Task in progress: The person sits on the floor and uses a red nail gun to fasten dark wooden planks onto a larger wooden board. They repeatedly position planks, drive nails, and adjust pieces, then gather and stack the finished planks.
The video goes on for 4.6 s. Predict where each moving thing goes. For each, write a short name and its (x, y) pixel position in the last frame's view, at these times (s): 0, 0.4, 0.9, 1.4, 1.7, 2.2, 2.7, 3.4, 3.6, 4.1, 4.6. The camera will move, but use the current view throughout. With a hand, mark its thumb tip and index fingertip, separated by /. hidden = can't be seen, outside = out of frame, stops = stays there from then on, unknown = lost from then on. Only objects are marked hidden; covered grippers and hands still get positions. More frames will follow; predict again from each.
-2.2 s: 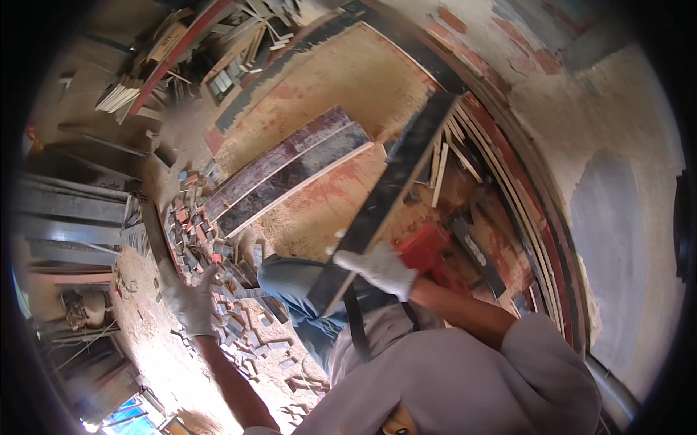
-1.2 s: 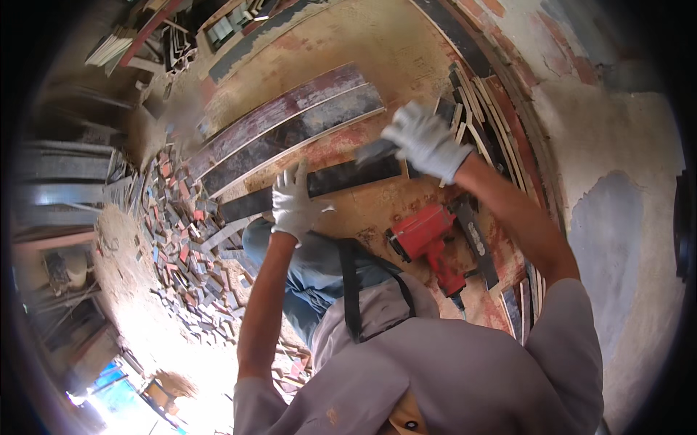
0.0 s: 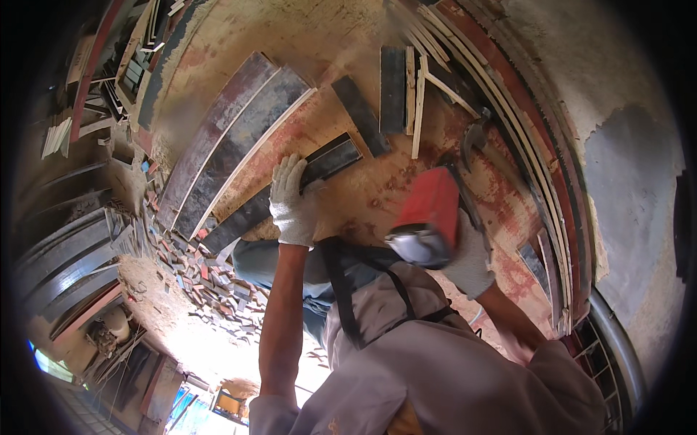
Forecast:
red nail gun: (433, 217) (448, 215) (420, 191) (391, 195) (361, 198) (404, 200) (399, 232) (391, 228) stops
long black plank: (281, 191) (277, 195) (275, 200) (270, 199) (268, 197) (268, 197) (183, 299) hidden hidden hidden hidden
mottled gray-black plank: (236, 144) (236, 144) (236, 144) (236, 144) (236, 144) (236, 144) (236, 144) (257, 165) (277, 204) (289, 191) (284, 203)
short dark wood piece: (360, 115) (360, 115) (360, 115) (360, 115) (360, 115) (360, 115) (360, 115) (360, 115) (360, 115) (374, 47) (350, 162)
left hand: (318, 183)/(304, 162) (317, 181)/(304, 161) (324, 182)/(308, 161) (320, 187)/(296, 160) (296, 203)/(268, 176) (294, 203)/(270, 176) (203, 288)/(169, 298) (197, 231)/(201, 224) (211, 251)/(212, 245) (225, 234)/(195, 238) (343, 177)/(324, 153)
right hand: (424, 246)/(443, 200) (426, 243)/(437, 253) (402, 218)/(405, 218) (382, 220)/(392, 226) (363, 227)/(364, 220) (408, 236)/(404, 216) (413, 240)/(425, 210) (308, 106)/(321, 100) (335, 160)/(348, 149) (355, 47)/(378, 44) (398, 175)/(408, 155)

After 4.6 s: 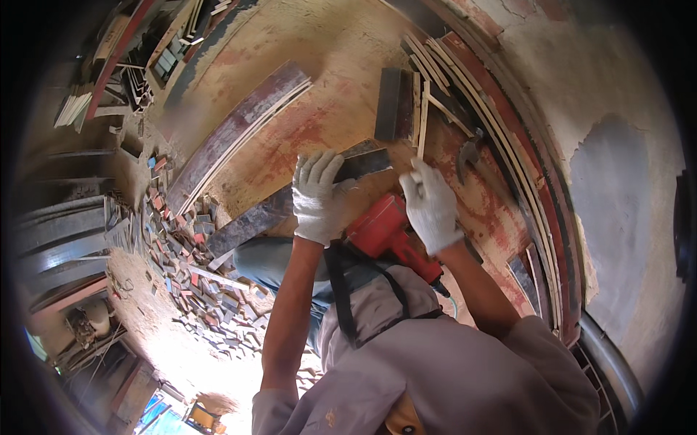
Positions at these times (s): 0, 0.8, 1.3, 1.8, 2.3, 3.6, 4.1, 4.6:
red nail gun: (392, 233) (412, 228) (467, 226) (447, 203) (439, 195) (474, 225) (467, 229) (462, 232)
mottled gray-black plank: (294, 200) (297, 193) (295, 198) (292, 202) (289, 204) (190, 303) hidden hidden
short dark wood piece: (362, 165) (354, 168) (356, 167) (354, 168) (342, 174) hidden hidden hidden
short dark wood piece: (389, 104) (389, 104) (389, 104) (389, 104) (389, 104) (389, 104) (389, 104) (405, 93)
left hand: (352, 182)/(339, 156) (343, 191)/(331, 159) (342, 191)/(331, 160) (347, 189)/(336, 158) (329, 204)/(308, 167) (211, 225)/(177, 223) (404, 113)/(389, 106) (413, 119)/(396, 101)
right hand: (402, 182)/(412, 165) (414, 261)/(434, 215) (446, 248)/(449, 261) (430, 241)/(425, 222) (423, 239)/(420, 213) (468, 239)/(472, 251) (452, 253)/(452, 263) (447, 254)/(450, 260)

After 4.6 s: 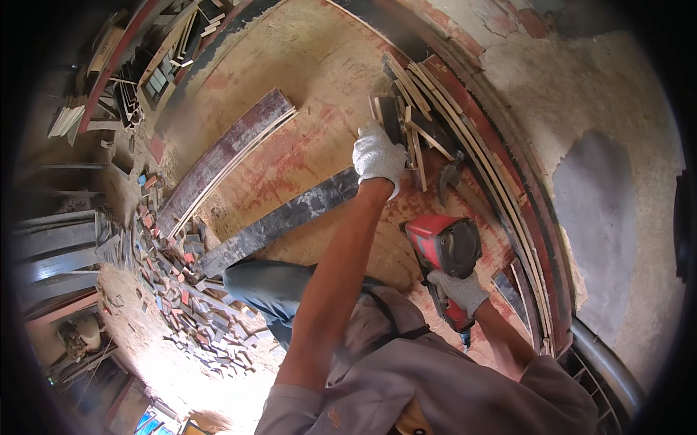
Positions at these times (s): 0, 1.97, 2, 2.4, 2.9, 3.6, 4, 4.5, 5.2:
red nail gun: (444, 252) (418, 228) (416, 224) (406, 221) (367, 228) (442, 257) (444, 255) (445, 264) (445, 266)
mottled gray-black plank: (285, 216) (278, 224) (279, 223) (277, 224) (278, 225) (245, 229) hidden hidden hidden
short dark wood piece: (386, 120) (337, 192) (337, 190) (333, 192) (325, 199) (275, 187) hidden hidden hidden
short reddish wood piece: (382, 130) (382, 130) (382, 130) (382, 130) (382, 130) (382, 130) (382, 130) (337, 177) (335, 190)
left hand: (394, 144)/(378, 126) (331, 213)/(322, 183) (332, 212)/(322, 182) (333, 211)/(321, 182) (315, 222)/(301, 196) (255, 242)/(225, 216) (351, 170)/(311, 144) (320, 203)/(317, 174) (324, 212)/(320, 184)
right hand: (430, 274)/(433, 279) (407, 265)/(407, 256) (404, 263)/(405, 250) (402, 253)/(400, 242) (372, 257)/(372, 245) (434, 279)/(451, 261) (433, 283)/(451, 260) (432, 291)/(451, 268) (434, 300)/(452, 265)

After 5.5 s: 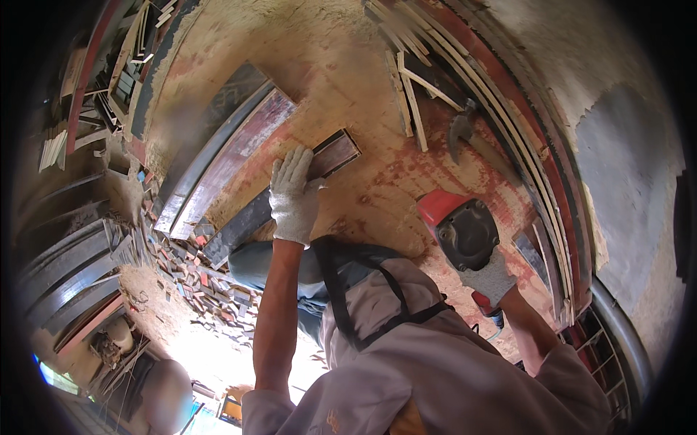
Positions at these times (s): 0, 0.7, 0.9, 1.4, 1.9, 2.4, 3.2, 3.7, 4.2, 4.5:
red nail gun: (460, 232) (419, 187) (406, 181) (381, 186) (426, 205) (415, 206) (397, 222) stops
speckled black plank: (274, 197) (264, 207) (259, 211) (253, 217) (255, 213) (235, 193) (248, 184) (216, 203) (177, 212) (115, 281)
glossy black plank: hidden hidden hidden hidden hidden (287, 162) (284, 152) (258, 162) (222, 168) (378, 130)
short reddish wood piece: (331, 156) (335, 157) (331, 155) (317, 167) (318, 159) (264, 102) (225, 87) (185, 103) (136, 135) (69, 252)
left hand: (320, 182)/(310, 153) (328, 178)/(314, 149) (328, 179)/(307, 148) (306, 197)/(278, 170) (290, 200)/(271, 175) (278, 194)/(264, 164) (295, 256)/(284, 203) (283, 281)/(267, 217) (271, 308)/(244, 246) (172, 311)/(139, 304)
right hand: (449, 270)/(468, 230) (407, 217)/(405, 208) (400, 214)/(399, 204) (382, 212)/(382, 211) (422, 240)/(423, 222) (419, 226)/(437, 185) (298, 293)/(298, 268) (284, 310)/(278, 262) (293, 313)/(284, 264) (330, 264)/(307, 219)

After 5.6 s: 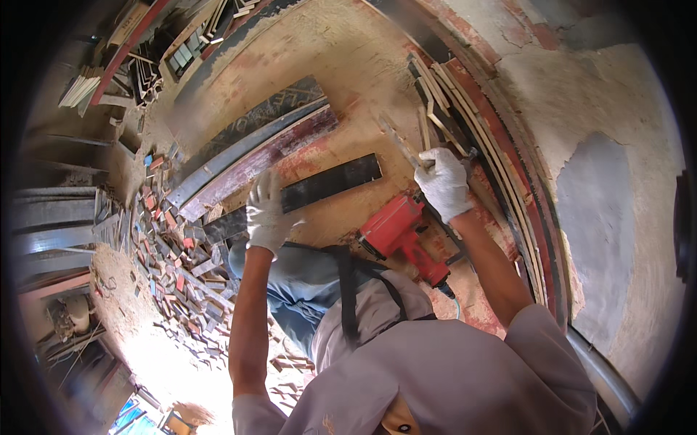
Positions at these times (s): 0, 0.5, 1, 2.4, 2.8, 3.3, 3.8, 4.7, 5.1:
red nail gun: (403, 231) (403, 231) (400, 231) (432, 204) (412, 200) (383, 205) (436, 241) (423, 252) (423, 252)
glossy black plank: (294, 196) (291, 199) (296, 196) (292, 199) (289, 199) (286, 201) (280, 208) hidden hidden
long maroon plank: (257, 163) (257, 163) (257, 163) (257, 163) (257, 163) (257, 163) (257, 163) (261, 164) (296, 195)
long blue-gray plank: (244, 148) (244, 148) (244, 148) (244, 148) (244, 148) (244, 148) (244, 148) (248, 150) (280, 181)
short worn black wood piece: (401, 141) (356, 173) (351, 177) (358, 179) (349, 179) (349, 179) (349, 178) hidden hidden
short reddish wood piece: (425, 136) (395, 157) stops
left hand: (299, 215)/(276, 169) (342, 194)/(337, 160) (339, 195)/(335, 166) (343, 194)/(339, 166) (329, 196)/(319, 165) (322, 201)/(314, 178) (280, 222)/(271, 192) (196, 203)/(183, 194) (217, 236)/(217, 233)
right hand: (421, 166)/(424, 155) (415, 176)/(418, 165) (397, 255)/(427, 218) (410, 235)/(409, 231) (401, 231)/(400, 232) (377, 234)/(373, 227) (435, 265)/(457, 227) (339, 122)/(337, 87) (366, 152)/(369, 131)

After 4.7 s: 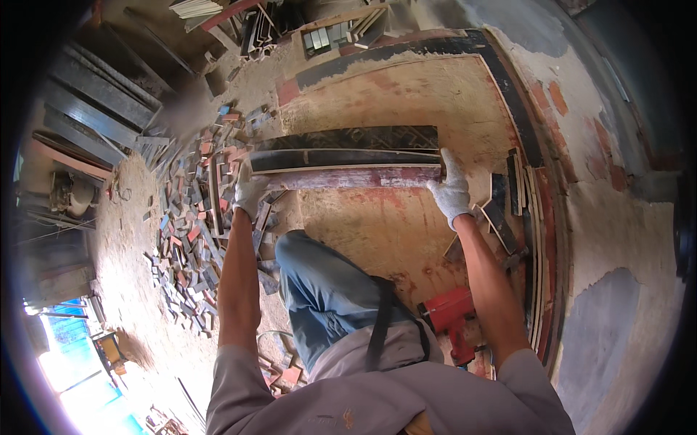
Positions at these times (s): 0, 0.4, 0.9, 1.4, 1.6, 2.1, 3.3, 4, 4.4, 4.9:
red nail gun: (452, 315) (452, 315) (452, 315) (452, 315) (452, 315) (443, 318) (486, 268) (466, 261) (469, 302) (445, 311)
long maroon plank: (346, 177) (363, 219) (367, 217) (372, 220) (373, 221) (374, 222) (367, 225) (365, 225) (372, 225) (398, 194)
long blue-gray plank: (343, 159) (358, 201) (364, 199) (377, 203) (377, 203) (382, 203) (371, 205) (364, 205) (372, 208) hidden
short reddish wood piece: (460, 244) (463, 238) (467, 233) (451, 221) (450, 224) (440, 223) (438, 225) (428, 223) (443, 225) (452, 164)
left hand: (266, 177)/(256, 162) (271, 217)/(271, 214) (277, 214)/(268, 211) (427, 247)/(434, 204) (429, 233)/(431, 205) (415, 234)/(422, 208) (418, 238)/(425, 209) (385, 232)/(394, 202) (384, 231)/(387, 208) (402, 233)/(396, 194)
right hand: (432, 176)/(445, 147) (442, 213)/(452, 196) (456, 253)/(479, 238) (461, 233)/(465, 210) (466, 299)/(489, 275) (433, 335)/(469, 311) (462, 286)/(462, 288) (444, 280)/(442, 276) (459, 315)/(477, 298) (409, 264)/(438, 219)

